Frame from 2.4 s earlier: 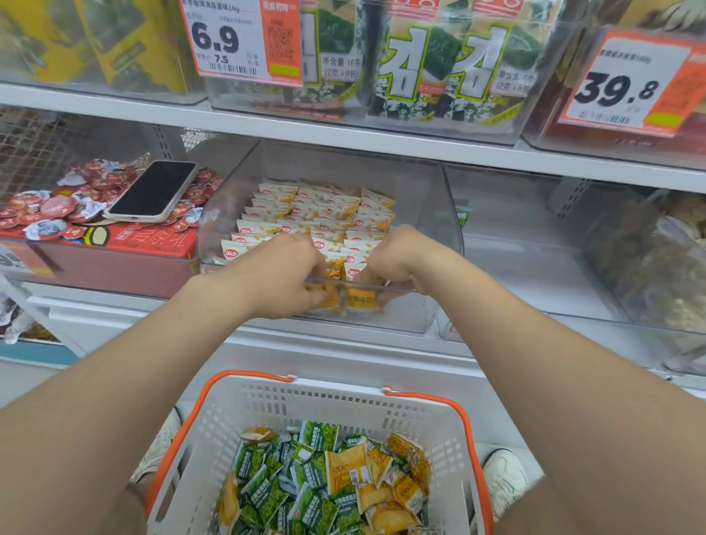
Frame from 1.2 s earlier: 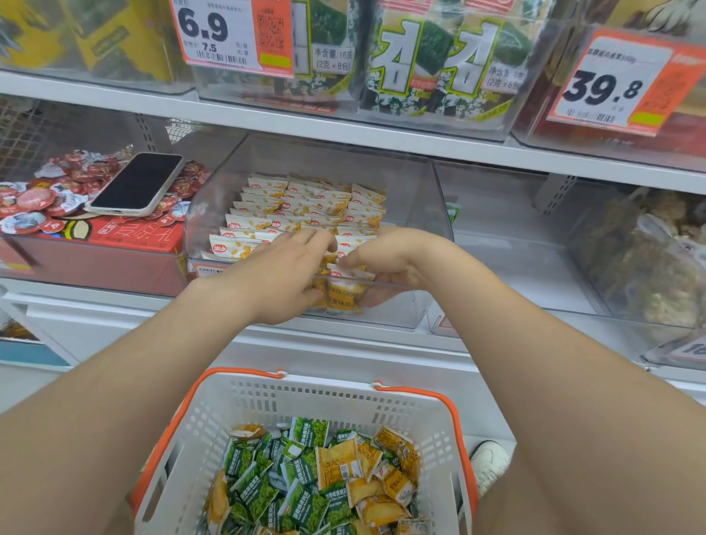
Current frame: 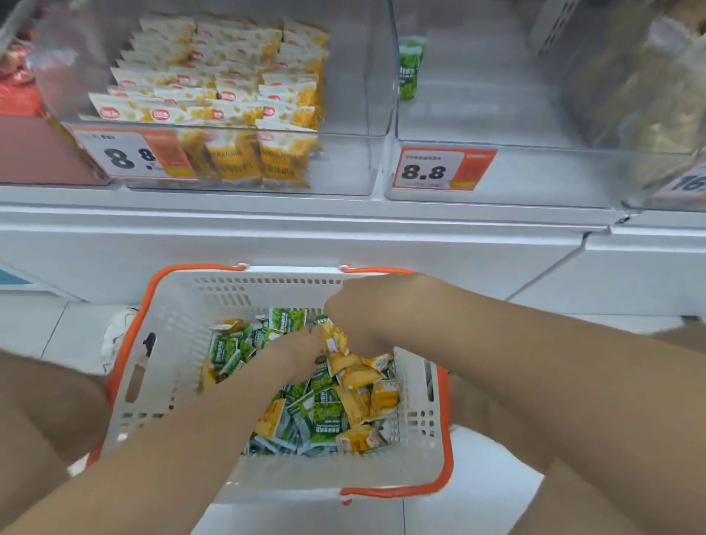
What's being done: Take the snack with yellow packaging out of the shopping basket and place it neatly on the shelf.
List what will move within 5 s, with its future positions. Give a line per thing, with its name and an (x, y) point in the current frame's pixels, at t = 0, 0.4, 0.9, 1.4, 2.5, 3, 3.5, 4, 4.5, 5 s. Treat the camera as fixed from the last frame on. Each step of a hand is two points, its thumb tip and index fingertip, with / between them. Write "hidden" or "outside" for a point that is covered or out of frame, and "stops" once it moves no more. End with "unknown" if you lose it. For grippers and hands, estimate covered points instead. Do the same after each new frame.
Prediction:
yellow and white snack packet: (332, 338) (328, 344) (335, 264) (333, 163) hidden hidden hidden (347, 92) stops
yellow and white snack packet: (361, 377) (361, 377) (361, 377) (361, 377) (361, 377) (361, 377) (361, 377) (361, 377) (362, 376) (347, 326)
left hand: (310, 362)/(314, 335) (312, 359)/(307, 354) (331, 243)/(338, 258) (297, 99)/(299, 172) (300, 106)/(293, 64) (299, 108)/(294, 66) (295, 106)/(293, 68) (267, 152)/(266, 140) (304, 340)/(296, 344) (301, 331)/(300, 337)
right hand: (358, 330)/(351, 328) (352, 317)/(352, 320) (357, 306)/(332, 245) (328, 184)/(329, 123) (339, 36)/(331, 27) (346, 33)/(332, 16) (337, 41)/(337, 37) (303, 170)/(302, 176) (377, 372)/(358, 364) (364, 368)/(353, 361)

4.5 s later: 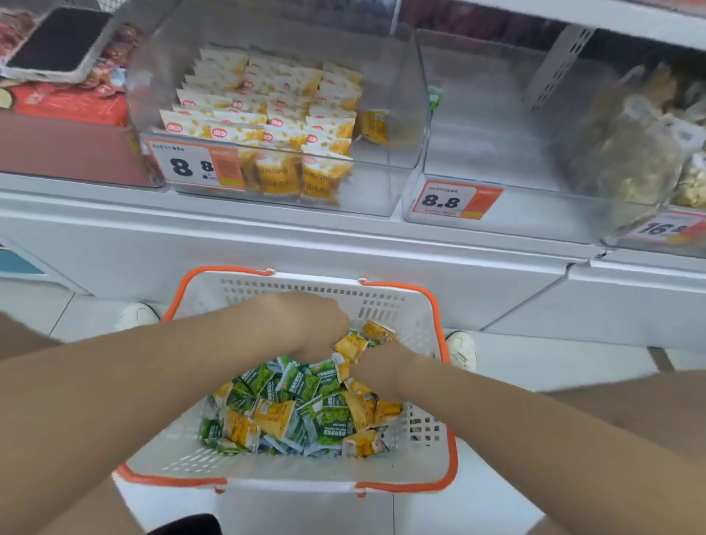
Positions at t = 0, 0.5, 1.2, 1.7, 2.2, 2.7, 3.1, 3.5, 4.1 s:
yellow and white snack packet: (359, 385) (351, 338) (335, 238) (388, 129) hidden hidden hidden hidden (376, 120)
left hand: (324, 341)/(314, 344) (319, 333)/(318, 339) (332, 195)/(329, 195) (314, 137)/(315, 126) (317, 135)/(320, 135) (318, 138)/(322, 128) stops
right hand: (381, 377)/(363, 370) (367, 375)/(357, 368) (327, 248)/(327, 211) (380, 118)/(387, 104) (385, 91)/(380, 73) (383, 71)/(376, 56) (374, 117)/(374, 78) (374, 103)/(372, 80) (384, 83)/(375, 61)

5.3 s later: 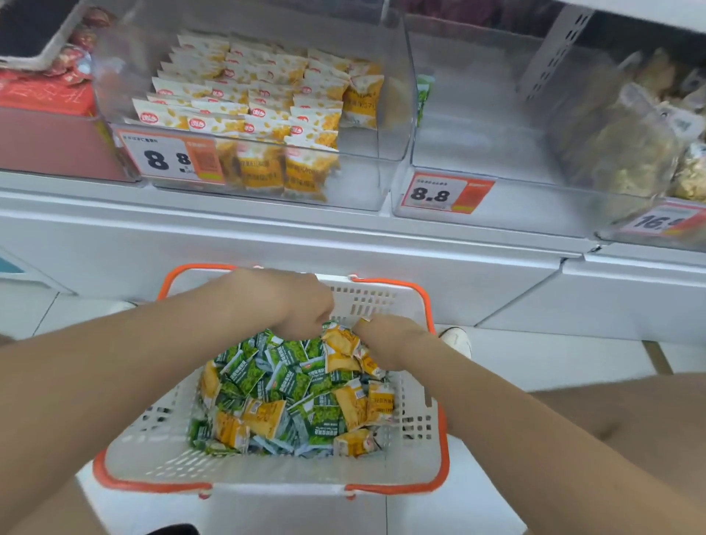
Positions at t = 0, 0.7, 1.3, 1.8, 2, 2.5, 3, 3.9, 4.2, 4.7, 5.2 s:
yellow and white snack packet: (341, 341) (325, 353) (298, 172) (321, 96) (344, 89) (348, 128) (361, 125) (358, 108) (359, 106) stops
left hand: (322, 321)/(310, 326) (306, 289)/(305, 295) (292, 222)/(282, 196) (319, 137)/(311, 108) (325, 134)/(309, 93) (309, 137)/(307, 136) (311, 141)/(308, 143) (316, 141)/(309, 142) (310, 154)/(295, 125) (312, 345)/(308, 349) (320, 351)/(308, 356)
right hand: (379, 341)/(362, 333) (335, 359)/(329, 343) (279, 167)/(283, 157) (306, 97)/(316, 91) (327, 89)/(347, 82) (369, 108)/(357, 94) (369, 86)/(359, 73) (368, 84)/(365, 49) (348, 99)/(335, 94) (378, 354)/(376, 359) (372, 425)/(358, 429)

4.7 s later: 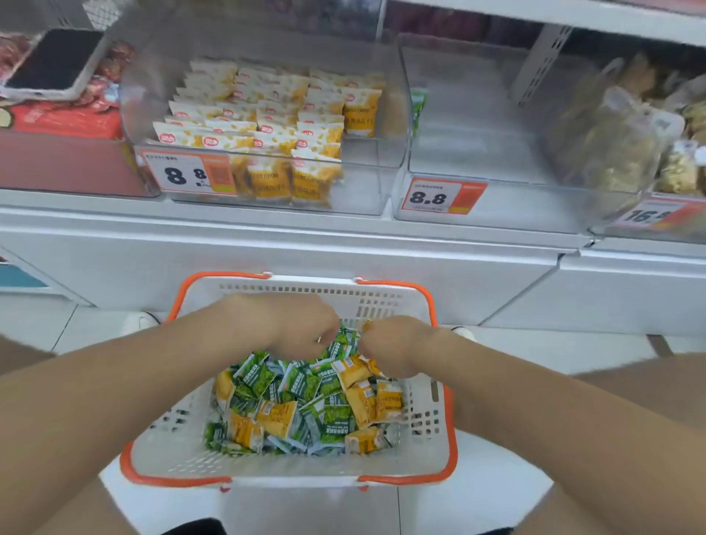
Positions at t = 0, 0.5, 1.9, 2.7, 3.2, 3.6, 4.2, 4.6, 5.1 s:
yellow and white snack packet: (366, 441) (364, 443) (303, 135) hidden hidden hidden (360, 109) stops
yellow and white snack packet: (241, 330) (241, 330) (241, 330) (241, 330) (241, 330) (241, 330) (248, 331) (253, 331) (262, 327)
left hand: (322, 343)/(319, 347) (329, 350)/(318, 355) (305, 148)/(297, 132) (276, 191)/(316, 144) (288, 192)/(316, 146) (288, 184)/(302, 144) (251, 311)/(242, 318) (231, 328)/(237, 325) (242, 324)/(251, 315)
right hand: (385, 351)/(383, 357) (382, 422)/(369, 426) (295, 127)/(298, 108) (367, 109)/(358, 100) (368, 92)/(357, 76) (363, 102)/(358, 95) (312, 332)/(318, 338) (293, 343)/(293, 344) (298, 321)/(292, 324)

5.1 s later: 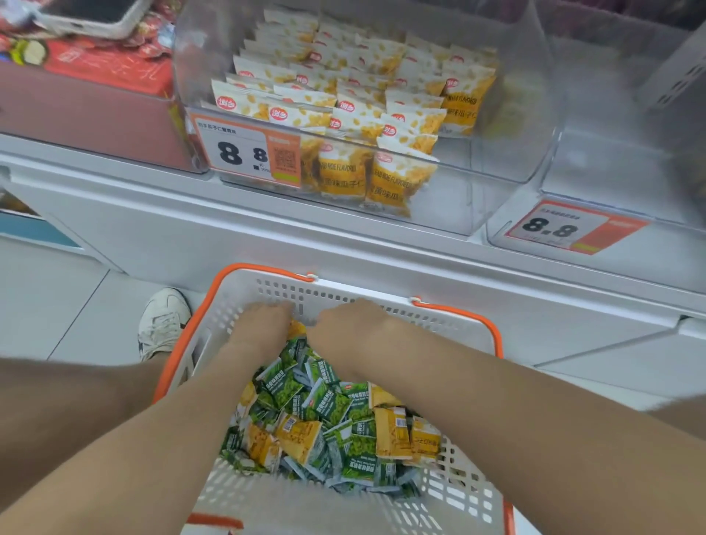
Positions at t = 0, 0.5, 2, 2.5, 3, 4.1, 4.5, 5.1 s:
yellow and white snack packet: (295, 329) (359, 319) (489, 69) (465, 104) (448, 129) (462, 130) stops
yellow and white snack packet: (248, 395) (248, 395) (248, 395) (248, 395) (248, 395) hidden hidden (256, 367)
left hand: (275, 324)/(286, 316) (368, 297)/(339, 299) (434, 107)/(436, 77) (421, 143)/(410, 149) (423, 135)/(399, 113) (243, 392)/(246, 395) (228, 392)/(244, 386) (236, 380)/(247, 379)
right hand: (345, 347)/(337, 349) (422, 315)/(398, 284) (505, 51)/(512, 55) (484, 82)/(466, 63) (484, 92)/(484, 40) (326, 391)/(315, 393) (321, 380)/(311, 386) (327, 375)/(317, 380)

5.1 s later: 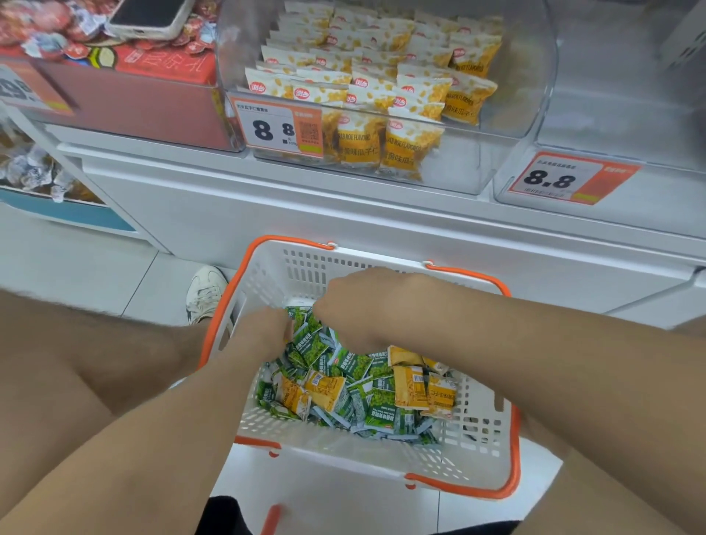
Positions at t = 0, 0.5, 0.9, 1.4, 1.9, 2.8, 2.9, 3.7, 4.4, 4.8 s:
yellow and white snack packet: (289, 329) (387, 229) (442, 143) (484, 78) (462, 95) (472, 91) stops
yellow and white snack packet: (292, 395) (292, 395) (292, 395) (292, 395) (292, 395) (292, 395) (292, 395) (292, 406) (376, 271) (420, 156)
left hand: (273, 339)/(282, 339) (357, 245)/(375, 206) (422, 188)/(423, 161) (428, 79)/(416, 91) (415, 92)/(398, 117) (394, 112)/(395, 100) (381, 176)/(378, 171) (295, 388)/(294, 387) (373, 237)/(392, 238) (405, 167)/(427, 131)
right hand: (351, 317)/(343, 323) (393, 231)/(410, 199) (432, 152)/(447, 143) (506, 72)/(512, 54) (489, 60)/(475, 61) (424, 105)/(423, 106) (400, 182)/(403, 185) (371, 333)/(363, 340) (386, 234)/(436, 221) (423, 185)/(429, 179)

